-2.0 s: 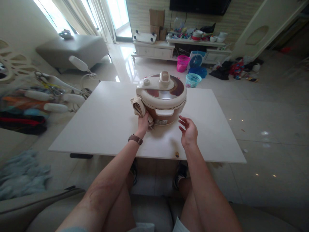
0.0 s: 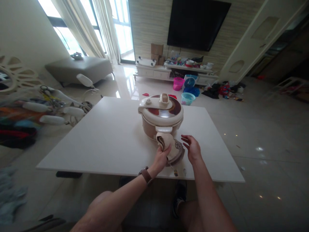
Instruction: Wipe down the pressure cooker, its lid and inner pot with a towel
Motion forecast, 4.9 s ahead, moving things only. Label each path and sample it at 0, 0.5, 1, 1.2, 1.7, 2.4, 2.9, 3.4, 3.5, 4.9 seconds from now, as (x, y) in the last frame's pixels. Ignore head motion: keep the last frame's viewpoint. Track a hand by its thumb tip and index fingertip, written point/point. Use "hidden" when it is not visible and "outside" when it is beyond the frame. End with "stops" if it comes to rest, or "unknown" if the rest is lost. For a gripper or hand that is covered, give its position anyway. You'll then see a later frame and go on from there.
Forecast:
beige patterned towel: (170, 148) (176, 152) (198, 138) (205, 121) (186, 113) (179, 131) stops
right hand: (187, 137)/(185, 137) (184, 146)/(179, 147) (207, 137)/(203, 134) (193, 127)/(194, 127) (180, 117)/(181, 118) (176, 132)/(175, 132) (179, 131)/(176, 130) stops

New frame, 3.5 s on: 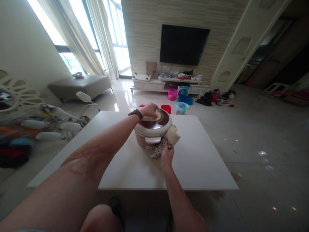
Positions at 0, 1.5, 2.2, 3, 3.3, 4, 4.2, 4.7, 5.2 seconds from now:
beige patterned towel: (168, 140) (169, 139) (169, 139) (171, 130) (161, 131) (162, 127) (175, 130) (173, 138) (172, 138)
left hand: (156, 118)/(158, 110) (156, 116)/(154, 112) (152, 113)/(154, 111) (142, 146)/(142, 144) (141, 144)/(141, 143) (143, 146)/(143, 145) (142, 145)/(142, 144) (136, 143)/(136, 141) (135, 143)/(135, 141)
right hand: (167, 141)/(166, 139) (167, 141)/(166, 140) (167, 141)/(165, 140) (166, 138)/(168, 136) (156, 144)/(157, 135) (160, 140)/(159, 128) (169, 135)/(170, 135) (167, 140)/(168, 141) unknown

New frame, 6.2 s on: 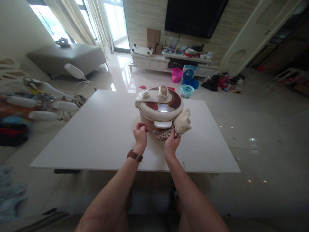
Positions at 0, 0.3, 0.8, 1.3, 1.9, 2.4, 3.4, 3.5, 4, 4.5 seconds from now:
beige patterned towel: (179, 125) (177, 127) (169, 134) (179, 114) (184, 124) (185, 126) (182, 112) (176, 101) (173, 103) (183, 120)
brown and cream pressure cooker: (161, 111) (161, 111) (161, 111) (161, 111) (161, 111) (155, 114) (144, 120) (143, 120) (143, 120) (154, 117)
left hand: (146, 127)/(145, 125) (147, 127)/(146, 125) (144, 126)/(143, 124) (141, 126)/(140, 124) (168, 126)/(169, 129) unknown
right hand: (174, 128)/(173, 127) (174, 128)/(172, 127) (172, 131)/(171, 130) (173, 126)/(177, 120) (180, 125)/(179, 124) (184, 126)/(183, 125) (180, 113)/(180, 112) (173, 100)/(173, 100) (167, 101)/(164, 104) (179, 107)/(179, 108)

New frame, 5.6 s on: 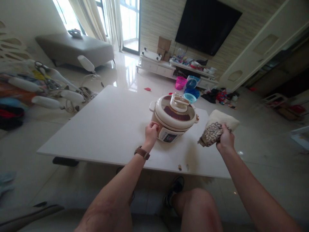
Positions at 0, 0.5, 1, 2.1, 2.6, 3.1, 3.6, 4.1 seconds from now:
beige patterned towel: (217, 128) (190, 148) (159, 122) (171, 114) (152, 119) (150, 121) (152, 123) (149, 124)
right hand: (223, 124)/(222, 124) (201, 132)/(197, 133) (204, 135)/(198, 137) (192, 134)/(188, 132) (189, 134)/(187, 129) stops

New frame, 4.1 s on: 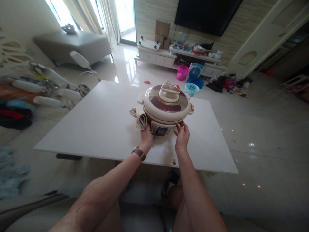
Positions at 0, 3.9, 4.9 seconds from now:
left hand: (148, 123)/(148, 122) (142, 113)/(144, 113) (143, 115)/(144, 114)

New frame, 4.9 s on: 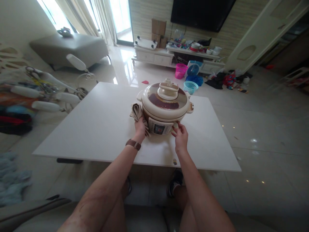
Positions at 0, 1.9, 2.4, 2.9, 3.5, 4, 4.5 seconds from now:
beige patterned towel: (138, 115) (150, 126) (166, 131) (205, 123) (171, 99) (172, 99) (174, 110)
left hand: (142, 116)/(143, 115) (154, 131)/(154, 128) unknown
right hand: (176, 127)/(176, 123) (181, 127)/(179, 125) (178, 129)/(171, 130) (216, 123)/(209, 115) (165, 112)/(167, 99) (170, 115)/(169, 102) (172, 127)/(175, 116)

